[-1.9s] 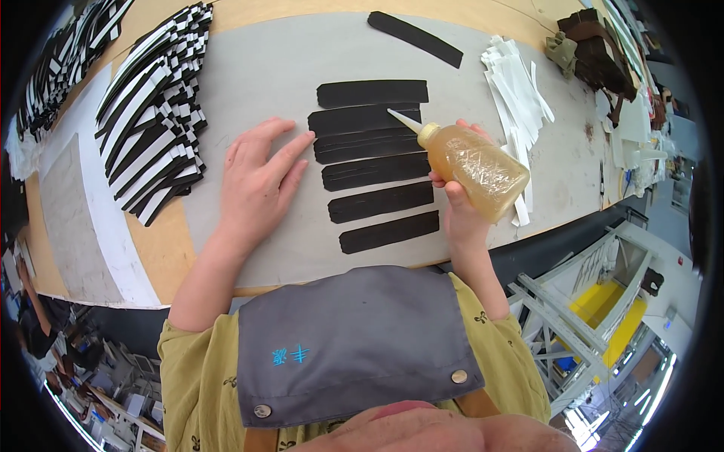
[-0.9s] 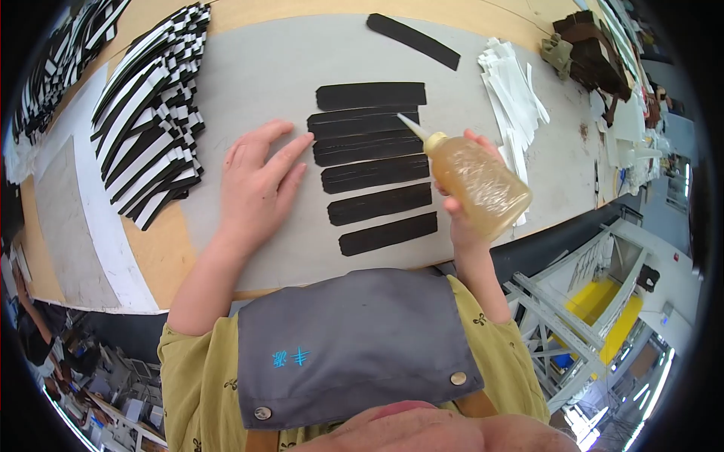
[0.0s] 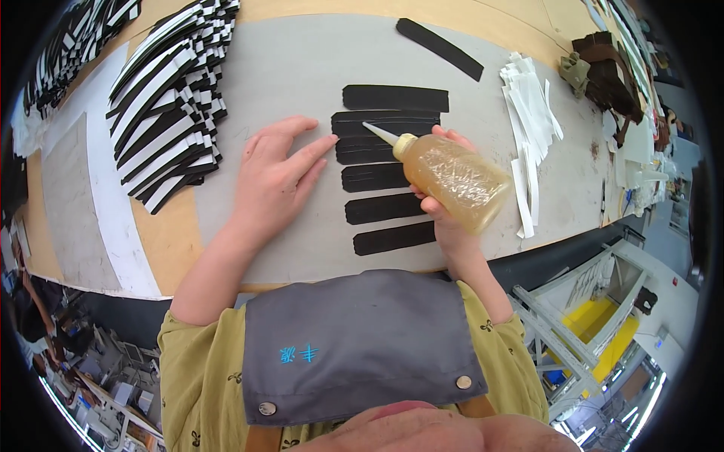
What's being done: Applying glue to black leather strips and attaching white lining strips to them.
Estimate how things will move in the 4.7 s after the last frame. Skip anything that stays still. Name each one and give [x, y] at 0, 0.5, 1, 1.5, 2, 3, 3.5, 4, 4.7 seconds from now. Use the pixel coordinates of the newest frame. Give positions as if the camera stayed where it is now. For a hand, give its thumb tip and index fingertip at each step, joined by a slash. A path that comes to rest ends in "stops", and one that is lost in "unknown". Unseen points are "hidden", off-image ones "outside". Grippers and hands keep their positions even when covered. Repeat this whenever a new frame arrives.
amber glue squeeze bottle: [452, 180] [488, 158] [581, 198] [593, 178] stops
bunch of white lining strips: [528, 147] [528, 147] [528, 147] [528, 147] [528, 147] [558, 211] [546, 187] [576, 203] [477, 255]
left hand: [313, 162]/[329, 139] [313, 161]/[326, 141] [298, 148]/[310, 111] [288, 139]/[296, 107] [281, 133]/[284, 111] [266, 128]/[274, 105] [348, 209]/[373, 203] [367, 232]/[394, 230] [492, 240]/[498, 216]
right hand: [414, 201]/[446, 132] [476, 183]/[463, 119] [601, 196]/[580, 184] [558, 124]/[576, 120] [530, 96]/[528, 86] [532, 192]/[537, 189] [519, 170]/[528, 173] [540, 183]/[541, 179] [464, 264]/[447, 248]

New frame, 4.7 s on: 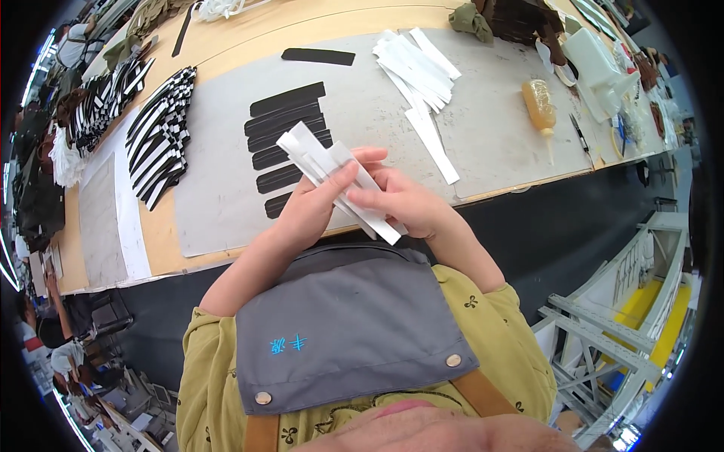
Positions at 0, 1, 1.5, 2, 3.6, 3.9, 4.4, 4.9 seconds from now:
bunch of white lining strips: [336, 179] [253, 210] [294, 246] [281, 248] [278, 237] stops
white lining strip: hidden [308, 195] [318, 222] [309, 209] [298, 204] [297, 205] [306, 203] [308, 202]
left hand: [355, 165]/[379, 153] [266, 193]/[281, 209] [295, 243]/[295, 227] [271, 252]/[279, 223] [268, 247]/[274, 212] stops
right hand: [345, 201]/[336, 196] [327, 202]/[327, 199] [321, 212]/[320, 225] [310, 210]/[317, 207] [300, 204]/[311, 203] [299, 205]/[309, 204] [327, 196]/[339, 194] [328, 195]/[343, 193]

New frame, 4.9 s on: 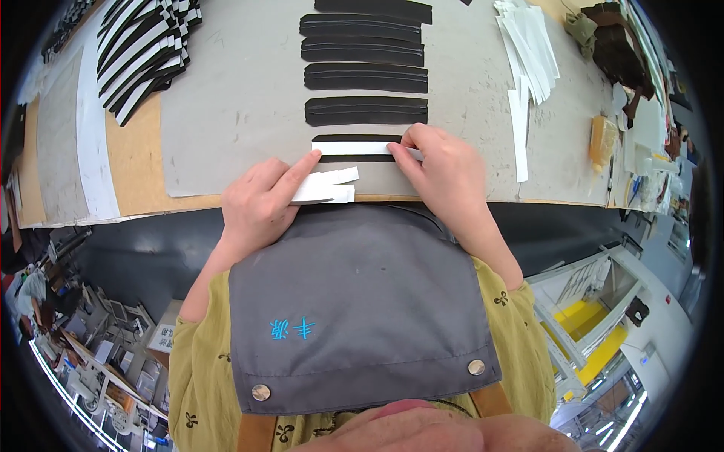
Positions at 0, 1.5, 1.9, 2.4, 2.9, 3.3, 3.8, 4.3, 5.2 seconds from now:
bunch of white lining strips: [322, 186] [387, 180] [332, 144] [340, 145] [324, 143] [348, 183] [321, 175] [316, 169] [315, 159]
white lining strip: [365, 148] [390, 145] [370, 150] stops
white lining strip: hidden hidden [360, 140] [365, 149] [424, 167] [386, 170] [377, 135] [355, 115] [354, 114]
left hand: [288, 186]/[317, 151] [356, 175]/[394, 142] [345, 137]/[364, 164] [352, 146]/[369, 174] [342, 145]/[357, 167] [349, 189]/[358, 174] [290, 168]/[315, 137] [289, 162]/[311, 131] [274, 161]/[310, 123]
right hand: [394, 147]/[412, 150] [424, 175]/[420, 149] [427, 187]/[437, 170] [415, 135]/[408, 114] [468, 127]/[458, 128] [374, 183]/[373, 169] [379, 133]/[384, 134] [340, 115]/[352, 113] [363, 115]/[376, 115]

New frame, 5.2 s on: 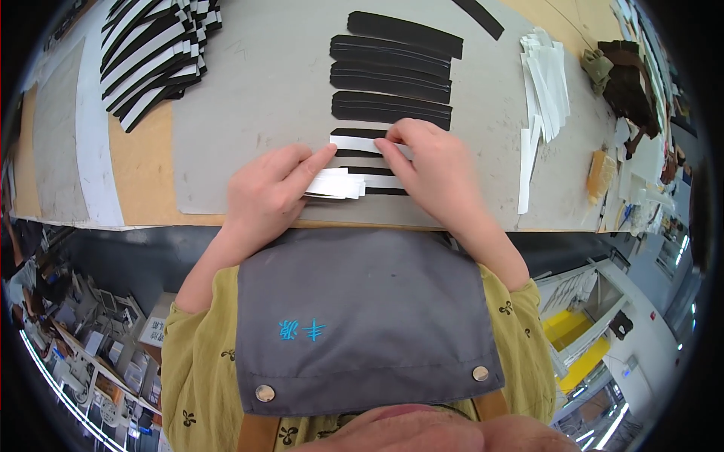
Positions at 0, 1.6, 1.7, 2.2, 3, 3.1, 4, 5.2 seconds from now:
bunch of white lining strips: [333, 183] [396, 184] [396, 183] [397, 182] [378, 154] [382, 155] [371, 144] [337, 160]
white lining strip: [376, 145] [389, 141] stops
white lining strip: hidden hidden hidden hidden [371, 202] [376, 197] [388, 202] [398, 127]
left hand: [290, 181]/[331, 148] [354, 172]/[408, 150] [353, 173]/[409, 149] [362, 172]/[411, 147] [381, 157]/[387, 184] [385, 157]/[392, 184] [381, 143]/[389, 160] [306, 152]/[335, 131]
right hand: [383, 144]/[395, 144] [430, 180]/[435, 162] [429, 180]/[434, 162] [431, 180]/[432, 157] [412, 187]/[423, 163] [405, 188]/[414, 164] [417, 186]/[424, 175] [403, 122]/[409, 128]

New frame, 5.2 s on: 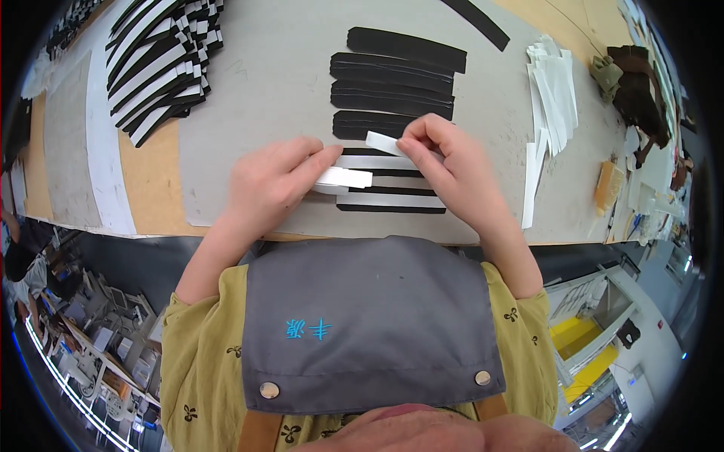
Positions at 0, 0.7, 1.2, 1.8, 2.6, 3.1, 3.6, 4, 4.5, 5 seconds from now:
bunch of white lining strips: [339, 179] [341, 175] [336, 164] [330, 163] [366, 175] [393, 165] [386, 153] [374, 152] [363, 136] [370, 198]
white lining strip: [398, 147] [380, 130] [377, 130] [391, 129] [392, 127] [389, 130] [387, 128] [388, 134] stops
white lining strip: hidden hidden hidden hidden hidden hidden hidden [375, 172] [395, 182] [406, 177]
left hand: [309, 171]/[337, 150] [306, 167]/[340, 142] [301, 159]/[336, 130] [292, 158]/[332, 128] [321, 165]/[371, 137] [358, 156]/[404, 132] [383, 154]/[404, 132] [378, 148]/[385, 176] [367, 135]/[375, 156] [371, 194]/[385, 179]
right hand: [403, 141]/[410, 147] [366, 125]/[380, 127] [364, 125]/[379, 128] [428, 131]/[441, 138] [456, 151]/[472, 145] [429, 171]/[434, 136] [430, 167]/[437, 138] [411, 172]/[423, 154] [432, 161]/[439, 153] [408, 183]/[392, 181]

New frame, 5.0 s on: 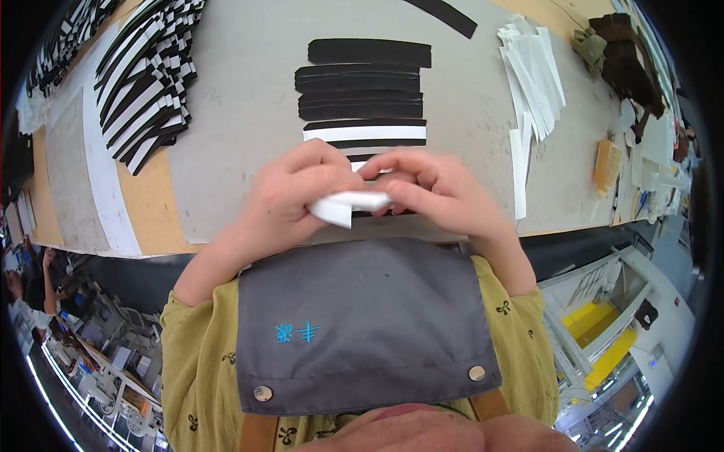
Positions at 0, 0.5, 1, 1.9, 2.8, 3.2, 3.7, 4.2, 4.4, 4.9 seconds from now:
bunch of white lining strips: [345, 205] [309, 157] [313, 156] [307, 148] [299, 149] [372, 152] [361, 137] [338, 144] [346, 136] [343, 137]
white lining strip: [379, 181] [356, 120] [350, 110] [362, 110] [358, 107] [362, 105] [359, 105] stops
white lining strip: hidden hidden hidden hidden hidden hidden hidden [316, 187] [325, 179] [370, 154]
left hand: [347, 201]/[357, 185] [279, 154]/[302, 127] [275, 159]/[309, 124] [275, 153]/[307, 115] [273, 155]/[303, 115] [334, 148]/[376, 120] [357, 140]/[372, 116] [334, 114]/[359, 156] [338, 120]/[360, 159] [375, 177]/[361, 142]
right hand: [380, 187]/[367, 185] [358, 117]/[369, 120] [330, 104]/[349, 107] [396, 109]/[413, 114] [414, 99]/[439, 101] [421, 144]/[427, 121] [407, 144]/[413, 110] [383, 144]/[391, 128] [366, 151]/[375, 140] [385, 149]/[391, 139]

